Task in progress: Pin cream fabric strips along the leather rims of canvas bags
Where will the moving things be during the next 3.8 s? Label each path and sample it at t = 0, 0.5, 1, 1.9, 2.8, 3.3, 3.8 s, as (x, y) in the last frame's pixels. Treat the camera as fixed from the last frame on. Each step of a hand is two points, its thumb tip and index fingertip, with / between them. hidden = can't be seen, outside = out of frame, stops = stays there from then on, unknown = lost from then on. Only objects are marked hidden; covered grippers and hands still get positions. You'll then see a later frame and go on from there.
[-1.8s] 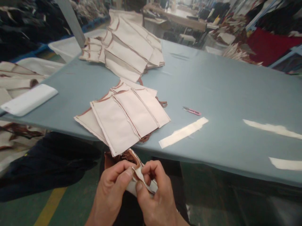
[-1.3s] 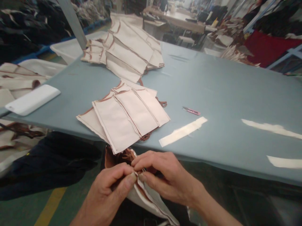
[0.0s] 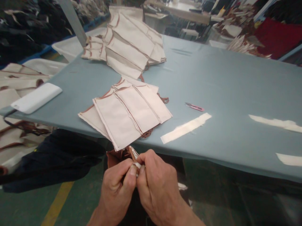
cream canvas bag with brown leather rim: (134, 168) (135, 172) (138, 175) (136, 196) (133, 201) (133, 200) (136, 200)
left hand: (133, 165)/(135, 186) (131, 165)/(135, 180) (134, 167)/(136, 186) (130, 175)/(136, 190) unknown
right hand: (144, 167)/(137, 170) (144, 172)/(134, 170) (146, 180)/(143, 178) (118, 202)/(121, 174) (138, 178)/(134, 182) (139, 177)/(137, 181) (144, 175)/(140, 182)

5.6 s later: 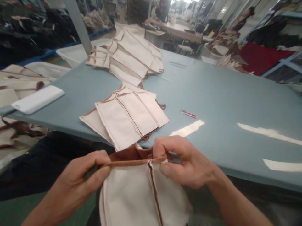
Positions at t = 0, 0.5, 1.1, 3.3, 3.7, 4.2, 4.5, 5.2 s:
cream canvas bag with brown leather rim: (142, 191) (151, 192) (151, 192) (144, 196) (141, 196) (141, 197) (140, 197) (149, 186)
right hand: (158, 166)/(167, 166) (153, 164)/(161, 161) (152, 163)/(155, 163) (142, 174)/(143, 173) (150, 173)/(149, 176) (146, 173)/(147, 177) (148, 172)/(146, 176) (167, 164)/(175, 168)

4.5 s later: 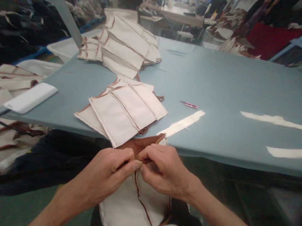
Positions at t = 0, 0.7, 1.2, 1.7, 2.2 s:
cream canvas bag with brown leather rim: (136, 190) (144, 179) (148, 185) (149, 191) (150, 190)
left hand: (138, 161)/(124, 175) (126, 154)/(119, 169) (142, 160)/(148, 160) (143, 164)/(139, 179) (146, 158)/(145, 176)
right hand: (144, 166)/(142, 169) (162, 157)/(171, 160) (153, 165)/(163, 166) (153, 169)/(156, 173) (154, 163)/(160, 166)

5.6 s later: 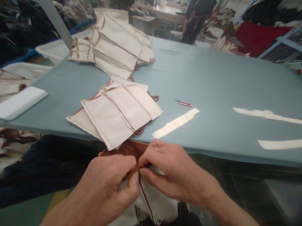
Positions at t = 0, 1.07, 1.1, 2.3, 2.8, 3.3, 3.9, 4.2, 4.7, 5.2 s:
cream canvas bag with brown leather rim: (142, 191) (150, 187) (154, 187) (147, 189) (149, 190) (147, 189) (137, 172) (141, 173) (145, 164) (149, 162)
cream fabric strip: (176, 123) (176, 123) (176, 123) (176, 123) (176, 123) (176, 123) (176, 123) (176, 123) (176, 123) (176, 117)
right hand: (142, 170)/(143, 176) (170, 164)/(175, 155) (166, 167)/(174, 156) (145, 172)/(148, 171) (149, 165)/(154, 171) (146, 170)/(150, 170) (147, 164)/(146, 167) (151, 178)/(142, 172) (155, 163)/(153, 160) (159, 134)/(157, 138)

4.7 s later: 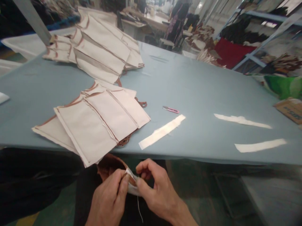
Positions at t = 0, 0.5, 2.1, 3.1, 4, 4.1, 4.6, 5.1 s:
cream canvas bag with brown leather rim: (130, 180) (135, 176) (141, 180) (134, 199) (135, 197) (135, 196) (134, 196) (133, 200)
cream fabric strip: (163, 132) (163, 130) (218, 113) (150, 177) (147, 178) (146, 178) (140, 178) (137, 182)
left hand: (127, 177)/(128, 184) (132, 162)/(134, 171) (138, 154)/(143, 144) (141, 186)/(154, 167) (145, 182)/(153, 174) (147, 184)/(153, 177) (137, 178)/(142, 178) (138, 190)/(137, 209)
right hand: (141, 178)/(138, 174) (147, 144)/(145, 148) (230, 95)/(226, 97) (161, 149)/(162, 174) (154, 172)/(149, 182) (153, 174)/(150, 185) (145, 172)/(146, 184) (144, 182)/(139, 178)

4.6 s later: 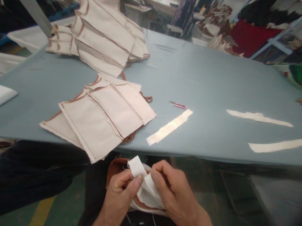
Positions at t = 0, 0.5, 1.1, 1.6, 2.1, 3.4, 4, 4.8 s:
cream canvas bag with brown leather rim: (139, 195) (139, 198) (125, 190) (123, 186) (124, 184) (127, 191) (128, 190) (130, 183)
cream fabric strip: (145, 178) (144, 183) (137, 177) (131, 179) (132, 177) (143, 175) (142, 174) (141, 173)
left hand: (142, 177)/(148, 176) (144, 189)/(143, 207) (108, 168)/(121, 177) (105, 167)/(115, 183) (124, 179)/(128, 186) (129, 179)/(137, 184) (131, 179)/(137, 185) (129, 179)/(130, 186)
right hand: (150, 172)/(151, 183) (150, 182)/(144, 177) (141, 201)/(137, 211) (136, 192)/(135, 201) (137, 191)/(135, 199) (132, 178)/(140, 182) (133, 176)/(141, 181) (133, 176)/(141, 177)

